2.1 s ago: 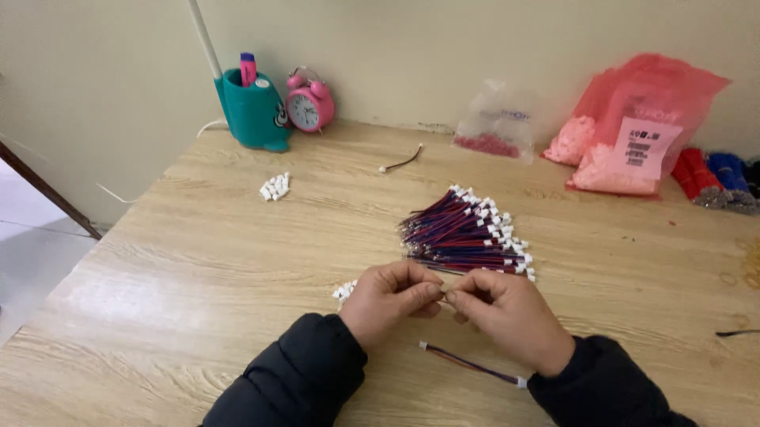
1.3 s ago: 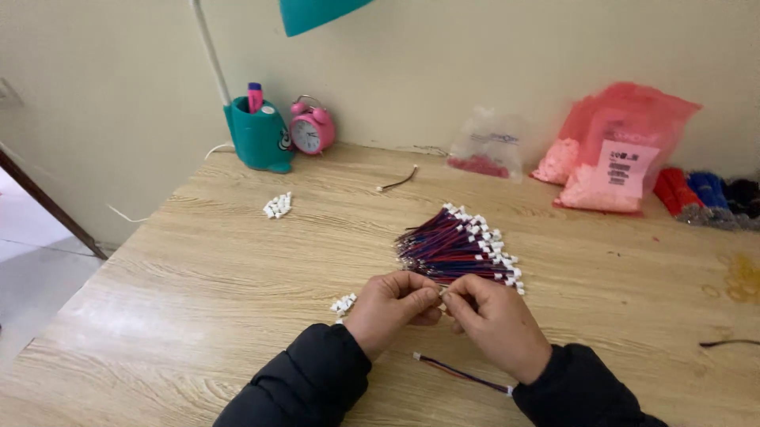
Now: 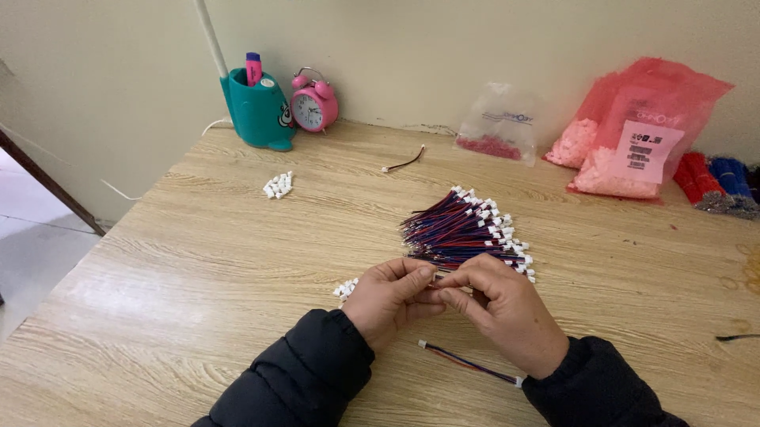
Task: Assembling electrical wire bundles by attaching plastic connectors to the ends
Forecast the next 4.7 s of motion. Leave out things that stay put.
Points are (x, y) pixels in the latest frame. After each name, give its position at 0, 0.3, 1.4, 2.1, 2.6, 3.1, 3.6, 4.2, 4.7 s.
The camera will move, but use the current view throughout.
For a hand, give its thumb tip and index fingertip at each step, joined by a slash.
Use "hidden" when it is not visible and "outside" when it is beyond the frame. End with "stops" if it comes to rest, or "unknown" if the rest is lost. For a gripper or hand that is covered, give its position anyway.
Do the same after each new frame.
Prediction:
red, blue and black wire bundle: (454, 282) (448, 279) (450, 284) (447, 282) (451, 285) (477, 358) stops
red, blue and black wire bundle: hidden hidden hidden hidden hidden (466, 277) (475, 295) (460, 289) (451, 299)
left hand: (430, 272)/(431, 271) (430, 272)/(434, 269) (433, 280)/(436, 277) (429, 277)/(437, 274) (435, 283)/(438, 281) (450, 315)/(442, 323) (441, 287)/(447, 276) (452, 292)/(457, 293) (441, 300)/(439, 313)
right hand: (445, 293)/(439, 286) (448, 289)/(449, 289) (450, 287)/(455, 292) (447, 285)/(454, 294) (448, 294)/(456, 296) (498, 292)/(508, 286) (511, 303)/(502, 295) (475, 294)/(476, 271) (455, 300)/(458, 292)

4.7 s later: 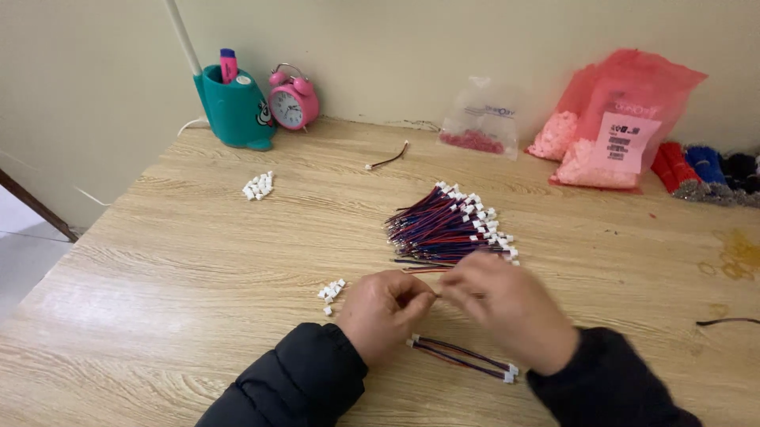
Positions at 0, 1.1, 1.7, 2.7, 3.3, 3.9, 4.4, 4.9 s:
red, blue and black wire bundle: (437, 294) (438, 280) (448, 288) (452, 284) (453, 290) (454, 290) (453, 292) (450, 295)
small white plastic connector: hidden hidden hidden (438, 272) (435, 278) (436, 280) (437, 284) (438, 290)
left hand: (427, 295)/(426, 308) (428, 281)/(425, 285) (348, 266)/(345, 262) (429, 272)/(431, 263) (424, 282)/(429, 270) (428, 285)/(427, 269) (429, 289)/(428, 267) (431, 293)/(429, 278)
right hand: (441, 295)/(444, 287) (446, 280)/(446, 288) (447, 282)/(446, 290) (454, 280)/(455, 289) (450, 285)/(454, 298) (452, 285)/(458, 300) (454, 288)/(463, 301) (450, 293)/(455, 304)

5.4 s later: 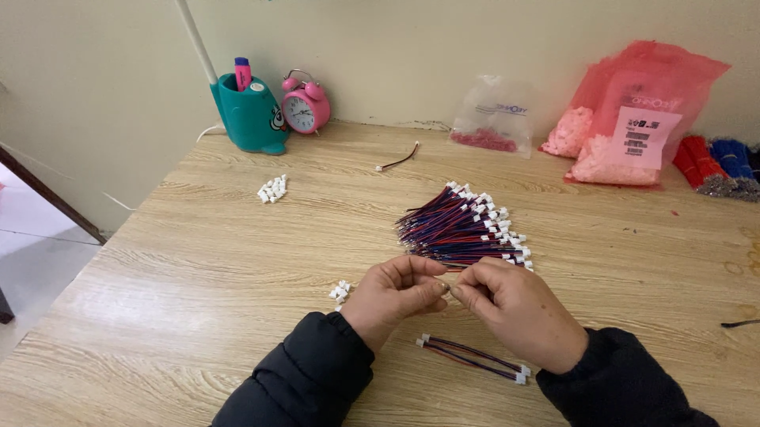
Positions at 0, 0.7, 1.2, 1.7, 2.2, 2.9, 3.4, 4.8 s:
red, blue and black wire bundle: (456, 293) (455, 290) (453, 288) (451, 286) (453, 286) (447, 281) stops
small white plastic connector: (445, 287) (446, 281) (442, 283) (442, 277) (443, 278) (434, 272) stops
left hand: (440, 287)/(440, 273) (441, 281)/(443, 282) (437, 280)/(438, 281) (435, 276)/(436, 277) (437, 279)/(441, 279) (430, 269)/(432, 275) (430, 273)/(426, 260) (430, 277)/(428, 260)
right hand: (454, 289)/(462, 299) (455, 285)/(455, 294) (455, 286)/(460, 299) (451, 285)/(453, 294) (455, 284)/(456, 293) (446, 289)/(439, 281) (453, 283)/(461, 290) (452, 282)/(457, 290)

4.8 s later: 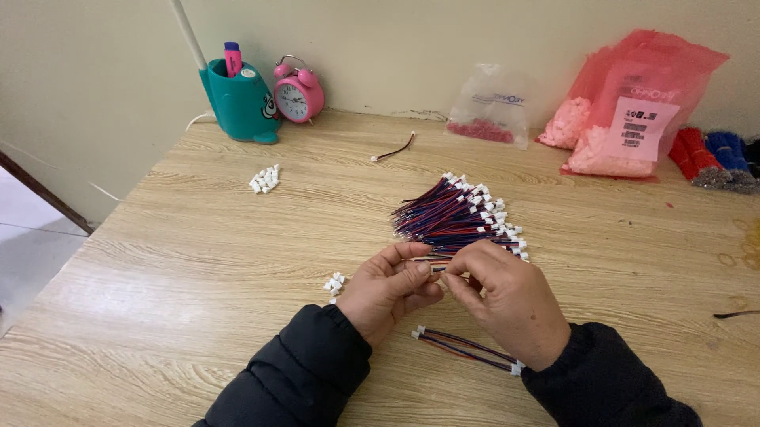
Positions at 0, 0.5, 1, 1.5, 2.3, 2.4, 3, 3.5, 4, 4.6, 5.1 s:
red, blue and black wire bundle: (446, 270) (446, 272) (445, 272) (444, 275) (443, 279) (442, 278) (471, 322) (467, 337) stops
red, blue and black wire bundle: hidden hidden hidden hidden hidden hidden (455, 259) (455, 261) (447, 265) (444, 263) (439, 279)
small white plastic connector: (431, 269) (432, 271) (430, 271) (432, 275) (434, 280) (432, 278) (430, 296) (417, 324) stops
left hand: (425, 269)/(424, 253) (427, 271)/(425, 254) (423, 271)/(422, 253) (427, 276)/(427, 258) (429, 280)/(431, 260) (428, 277)/(431, 260) (429, 291)/(441, 290) (425, 298)/(433, 301) (427, 286)/(433, 285) (442, 275)/(439, 236) (449, 283)/(459, 274)
right hand: (449, 275)/(454, 282) (447, 274)/(450, 279) (443, 277)/(445, 282) (444, 278)/(447, 286) (447, 278)/(450, 289) (444, 279)/(448, 286) (467, 305)/(467, 308) (489, 269)/(498, 260) (475, 270)/(481, 266) (470, 270)/(463, 252) (460, 285)/(457, 279)

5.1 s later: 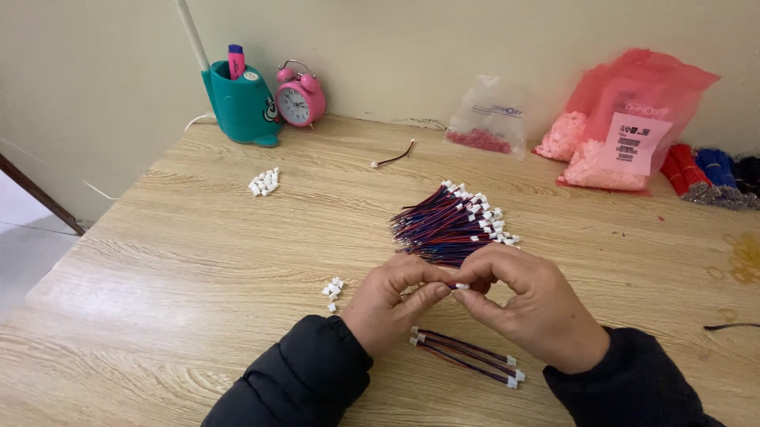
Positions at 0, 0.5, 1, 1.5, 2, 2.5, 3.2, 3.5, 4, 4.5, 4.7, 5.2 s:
red, blue and black wire bundle: (439, 286) (414, 267) (434, 281) (450, 275) (446, 293) (446, 280) (446, 284) (449, 279) (443, 286) (461, 269) (448, 289) (440, 288)
left hand: (448, 290)/(458, 281) (423, 276)/(429, 259) (445, 287)/(447, 259) (425, 278)/(429, 278) (435, 293)/(433, 305) (435, 279)/(434, 279) (431, 278)/(432, 283) (381, 242)/(385, 241) (435, 286)/(435, 289) (422, 291)/(415, 281) (398, 255)/(398, 249) (347, 293)/(341, 274)
right hand: (460, 292)/(458, 286) (543, 247)/(533, 240) (460, 284)/(460, 277) (486, 278)/(484, 262) (451, 296)/(450, 286) (455, 280)/(460, 293) (447, 287)/(442, 290) (451, 279)/(454, 290) (443, 286)/(447, 299) (461, 266)/(460, 274) (448, 289)/(446, 289) (446, 286)/(442, 288)

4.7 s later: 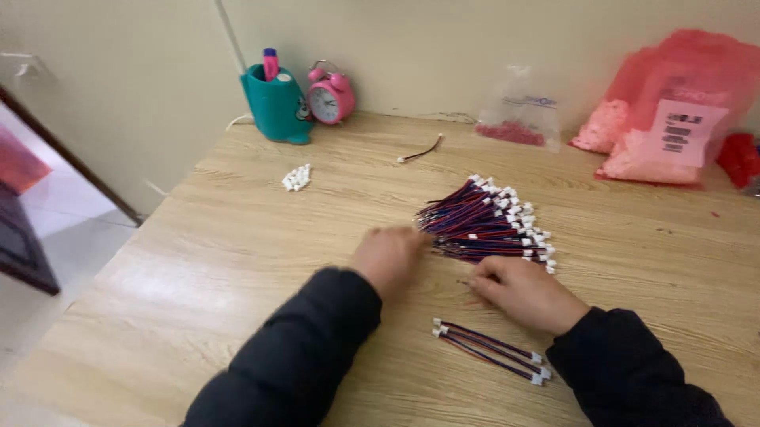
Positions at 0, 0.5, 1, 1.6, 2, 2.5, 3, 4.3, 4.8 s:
red, blue and black wire bundle: (473, 283) (465, 282) (465, 305) (462, 308) (469, 295) stops
left hand: (423, 249)/(423, 244) (373, 285)/(367, 267) (340, 259)/(347, 242) (367, 273)/(359, 277) (448, 273)/(443, 270) (444, 276)/(452, 264) (448, 282)/(454, 269) (450, 281)/(455, 275) (447, 278)/(449, 271)
right hand: (473, 284)/(472, 284) (471, 280)/(467, 283) (463, 298)/(467, 307) (458, 302)/(461, 311) (466, 290)/(472, 301) (471, 283)/(476, 294) (468, 284)/(472, 296) (470, 289)/(478, 301) (472, 290)/(476, 302)

